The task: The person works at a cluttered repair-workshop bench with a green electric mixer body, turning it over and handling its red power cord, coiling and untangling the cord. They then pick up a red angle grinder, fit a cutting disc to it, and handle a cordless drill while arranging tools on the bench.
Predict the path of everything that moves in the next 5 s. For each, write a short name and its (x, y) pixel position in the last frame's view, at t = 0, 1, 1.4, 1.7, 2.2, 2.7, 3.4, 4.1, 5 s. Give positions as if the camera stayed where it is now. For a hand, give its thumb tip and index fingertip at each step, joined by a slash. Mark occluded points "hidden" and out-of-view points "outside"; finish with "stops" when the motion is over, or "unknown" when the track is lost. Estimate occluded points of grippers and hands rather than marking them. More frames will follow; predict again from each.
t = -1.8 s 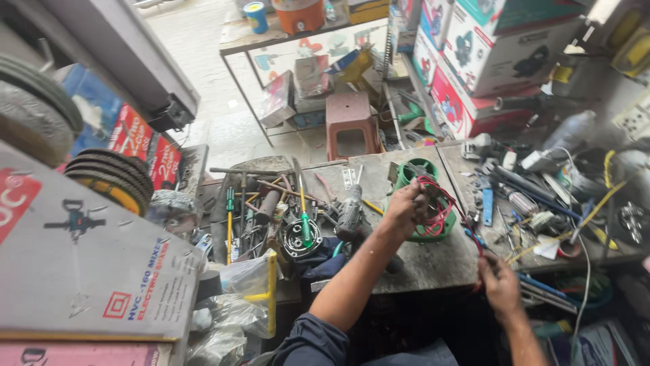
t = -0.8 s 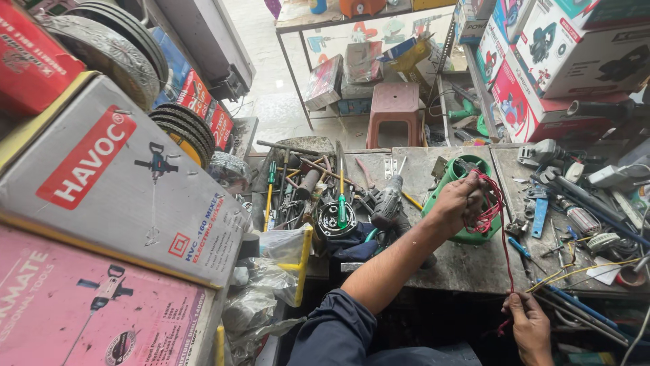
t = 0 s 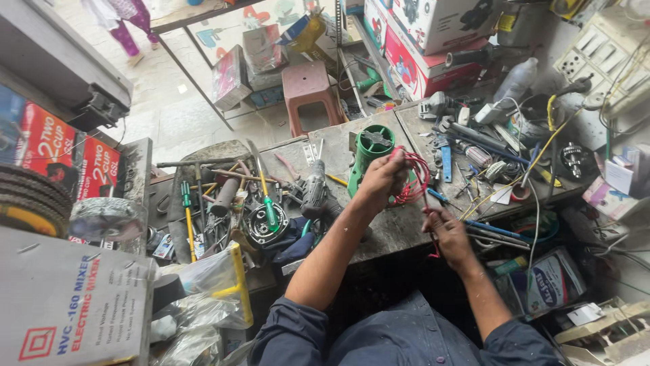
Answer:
red power cord: (410, 178) (432, 198) (398, 167) (437, 189) (417, 167) (439, 180) (402, 162) (439, 191) (399, 144)
left hand: (401, 152)/(408, 166) (442, 198)/(433, 207) (384, 142)/(393, 151) (446, 188)/(447, 195) (407, 148)/(407, 163) (449, 189)/(446, 185) (385, 139)/(388, 153) (448, 210)/(438, 204) (391, 121)/(391, 132)
right hand: (431, 216)/(424, 215) (448, 193)/(447, 194) (436, 259)/(431, 264) (453, 207)/(452, 205) (432, 220)/(430, 232) (436, 230)/(435, 223) (435, 254)/(430, 256) (444, 202)/(444, 204) (419, 295)/(422, 291)

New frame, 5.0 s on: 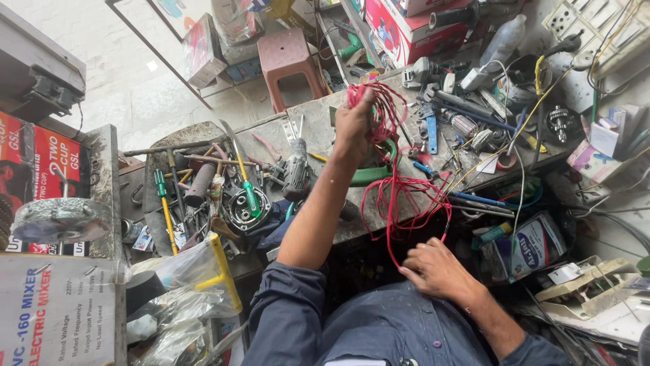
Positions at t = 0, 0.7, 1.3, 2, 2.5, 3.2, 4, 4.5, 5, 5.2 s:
red power cord: (381, 117) (388, 132) (371, 114) (403, 137) (373, 123) (378, 127) (423, 151) (407, 146) (385, 118) (394, 119)
left hand: (372, 92)/(372, 104) (382, 116)/(381, 126) (353, 97)/(354, 107) (399, 130)/(390, 139) (359, 104)/(358, 116) (361, 100)/(366, 110) (432, 148)/(430, 160) (409, 129)/(403, 145) (354, 88)/(360, 106) (370, 89)/(374, 106)
right hand: (406, 269)/(409, 265) (410, 188)/(413, 183) (525, 272)/(527, 298) (405, 214)/(410, 200) (470, 239)/(459, 241) (425, 204)/(421, 206) (419, 177)/(421, 180) (427, 178)/(423, 184) (449, 237)/(446, 243) (438, 237)/(437, 240)

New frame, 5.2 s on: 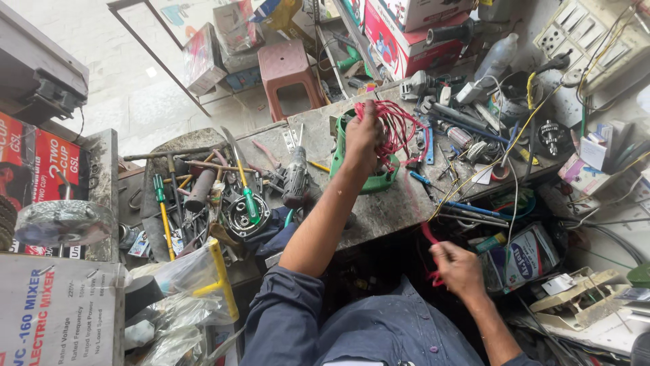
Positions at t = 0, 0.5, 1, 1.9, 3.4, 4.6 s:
red power cord: (392, 130) (417, 172) (412, 165) (390, 137) (383, 136) (425, 160)
left hand: (370, 101)/(373, 118) (433, 174)/(435, 175) (426, 154)/(425, 159) (366, 105)/(370, 120) (372, 107)/(375, 122) (438, 169)/(436, 160)
right hand: (434, 247)/(434, 250) (431, 173)/(437, 171) (424, 206)/(424, 199) (440, 227)/(431, 238) (437, 223)/(441, 222) (427, 213)/(420, 211)

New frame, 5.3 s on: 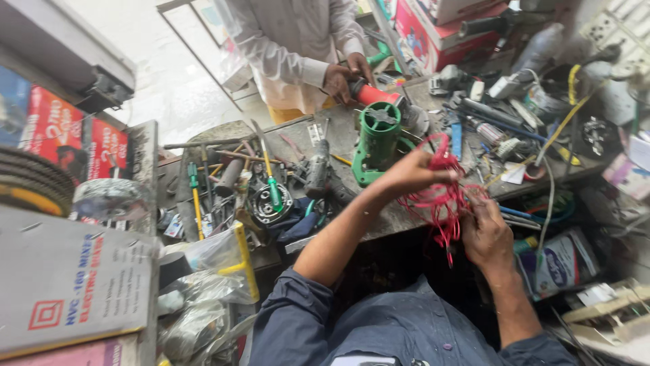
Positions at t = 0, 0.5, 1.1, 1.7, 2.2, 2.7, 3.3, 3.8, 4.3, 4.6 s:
red power cord: (441, 185) (422, 144) (444, 151) (439, 137) (458, 208) (407, 127) (426, 133) (468, 180) (403, 132) (412, 127)
left hand: (456, 177)/(459, 172) (424, 124)/(423, 129) (451, 144)/(449, 150) (451, 147)/(455, 145) (478, 204)/(460, 196) (377, 98)/(382, 115) (413, 112)/(405, 127) (480, 191)/(476, 186) (382, 99)/(386, 113) (411, 112)/(415, 116)
right hand: (464, 213)/(467, 191) (495, 249)/(490, 243) (473, 228)/(491, 206) (457, 250)/(456, 244) (467, 218)/(476, 208) (472, 299)/(468, 281) (436, 224)/(432, 231) (473, 239)/(473, 235) (463, 229)/(463, 236) (445, 265)/(441, 259)

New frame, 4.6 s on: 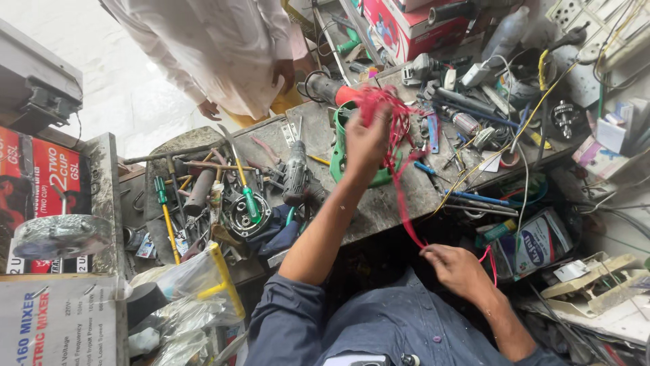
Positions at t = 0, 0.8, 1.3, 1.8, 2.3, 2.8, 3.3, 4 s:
red power cord: (388, 122) (366, 124) (436, 170) (377, 128) (423, 181) (389, 142) (422, 143) (424, 191)
left hand: (386, 109)/(390, 112) (332, 92)/(338, 109) (446, 160)/(450, 171) (332, 99)/(344, 120) (412, 138)/(434, 159) (372, 110)/(374, 123) (408, 116)/(402, 137) (434, 216)/(420, 189)
right hand: (429, 257)/(426, 252) (436, 257)/(436, 262) (447, 174)/(459, 178) (437, 239)/(436, 247) (429, 168)/(444, 169) (443, 222)/(437, 232) (417, 203)/(420, 207) (436, 194)/(441, 191)

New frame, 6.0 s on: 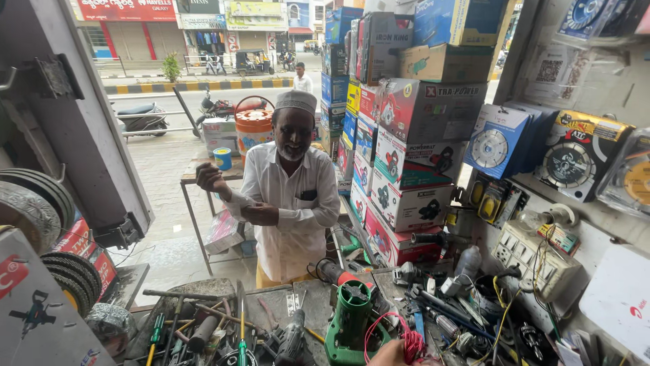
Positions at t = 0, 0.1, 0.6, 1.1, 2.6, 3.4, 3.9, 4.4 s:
red power cord: (408, 341) (409, 338) (402, 341) (403, 349) outside (407, 358) (396, 350) (387, 347)
left hand: (424, 364)/(422, 351) outside/(421, 354) (412, 333)/(410, 312) (418, 359)/(415, 341) (408, 345)/(410, 336) (412, 344)/(405, 339) (412, 347)/(412, 342) (389, 338)/(382, 333)
right hand: (408, 359)/(409, 356) (404, 355)/(405, 352) outside outside outside outside (436, 341)/(441, 339) outside/(400, 358)

